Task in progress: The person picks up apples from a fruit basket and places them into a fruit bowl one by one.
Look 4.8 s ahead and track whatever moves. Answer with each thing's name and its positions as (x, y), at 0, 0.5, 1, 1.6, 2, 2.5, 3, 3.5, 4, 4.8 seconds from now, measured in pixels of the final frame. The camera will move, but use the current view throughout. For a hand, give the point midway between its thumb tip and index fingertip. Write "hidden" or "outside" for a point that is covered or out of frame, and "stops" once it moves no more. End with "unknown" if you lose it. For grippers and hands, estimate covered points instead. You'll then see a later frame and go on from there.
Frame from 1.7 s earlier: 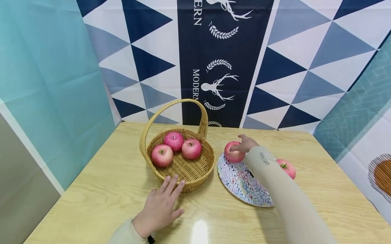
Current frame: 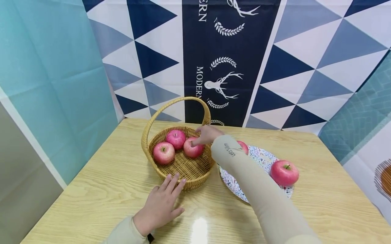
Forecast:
red apple: (194, 148) (194, 148) (194, 148) (194, 148) (192, 148) (190, 150) (190, 149) (190, 146) (195, 140) (203, 143)
right hand: (198, 138) (193, 132) (197, 131) (197, 136) (196, 144) (193, 149) (192, 149) (192, 144) (196, 139) (206, 143)

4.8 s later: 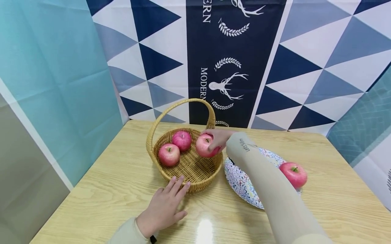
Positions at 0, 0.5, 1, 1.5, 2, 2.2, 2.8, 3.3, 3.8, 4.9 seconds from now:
red apple: (207, 145) (218, 147) (230, 152) (242, 155) (248, 157) (250, 159) (264, 154) (269, 148) (267, 152) (265, 157)
right hand: (211, 145) (223, 146) (235, 151) (247, 154) (252, 156) (254, 157) (269, 152) (273, 146) (270, 150) (269, 155)

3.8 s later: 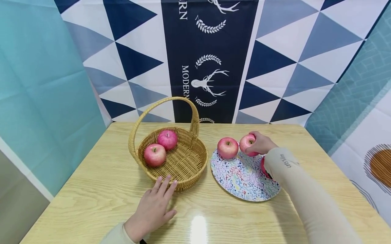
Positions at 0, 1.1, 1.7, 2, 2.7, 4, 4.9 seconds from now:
right hand: (253, 143) (253, 147) (246, 134) (245, 127) (235, 126) (199, 133) (174, 135)

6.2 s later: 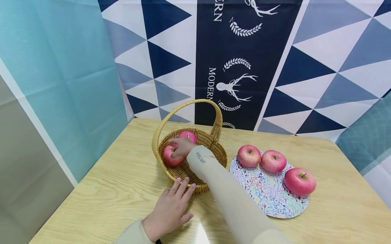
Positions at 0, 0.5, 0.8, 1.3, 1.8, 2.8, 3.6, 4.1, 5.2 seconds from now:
red apple: (173, 155) (172, 159) (172, 159) (172, 159) (177, 163) (190, 154) (210, 160) (229, 161) (274, 175)
right hand: (176, 150) (176, 160) (174, 160) (176, 159) (182, 162) (195, 154) (213, 159) (235, 161) (278, 174)

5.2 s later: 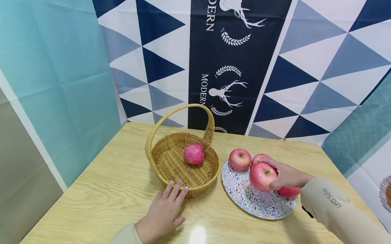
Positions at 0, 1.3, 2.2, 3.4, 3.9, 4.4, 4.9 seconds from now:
red apple: (263, 176) (263, 193) (261, 188) stops
right hand: (267, 175) (262, 192) (261, 184) (261, 171) (260, 162) (244, 161) (234, 157)

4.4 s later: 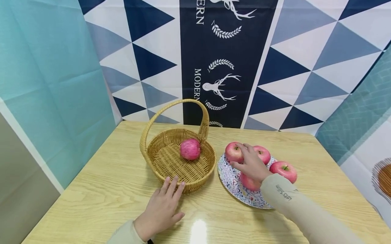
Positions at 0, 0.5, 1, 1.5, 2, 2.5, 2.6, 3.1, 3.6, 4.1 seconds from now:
right hand: (240, 154) (230, 150) (218, 144) (210, 139) (200, 137) (202, 140) (202, 141) (198, 143) (190, 141) (186, 143)

